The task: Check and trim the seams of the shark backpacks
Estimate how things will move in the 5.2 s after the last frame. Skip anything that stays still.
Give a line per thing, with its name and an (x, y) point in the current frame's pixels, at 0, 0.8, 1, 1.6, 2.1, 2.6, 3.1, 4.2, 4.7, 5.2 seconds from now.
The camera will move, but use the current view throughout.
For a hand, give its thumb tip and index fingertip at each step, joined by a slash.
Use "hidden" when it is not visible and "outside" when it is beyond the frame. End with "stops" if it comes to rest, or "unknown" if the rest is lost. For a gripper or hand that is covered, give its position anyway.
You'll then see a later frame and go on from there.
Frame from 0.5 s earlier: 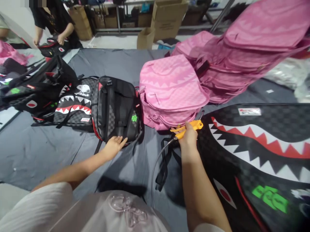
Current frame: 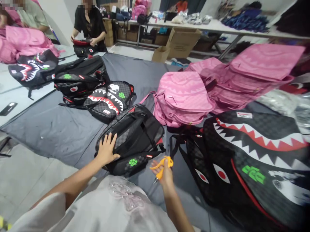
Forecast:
black checkered shark backpack: (131, 140) (110, 160) (108, 177) (133, 167) (131, 153) (131, 152) (130, 153) (137, 149) stops
yellow air blow gun with hose: (164, 164) (139, 193) (147, 193) (172, 191) (153, 144) (135, 150) (163, 150) (182, 174) (160, 213) (153, 199)
left hand: (116, 154)/(114, 134) (85, 210)/(94, 205) outside (107, 157)/(107, 147) (102, 148)/(111, 155) (105, 148)/(113, 155) (126, 163)/(127, 153) (145, 175)/(145, 160) (110, 155)/(113, 155) (116, 153)/(125, 157)
right hand: (164, 157)/(160, 160) (136, 196)/(137, 196) unknown

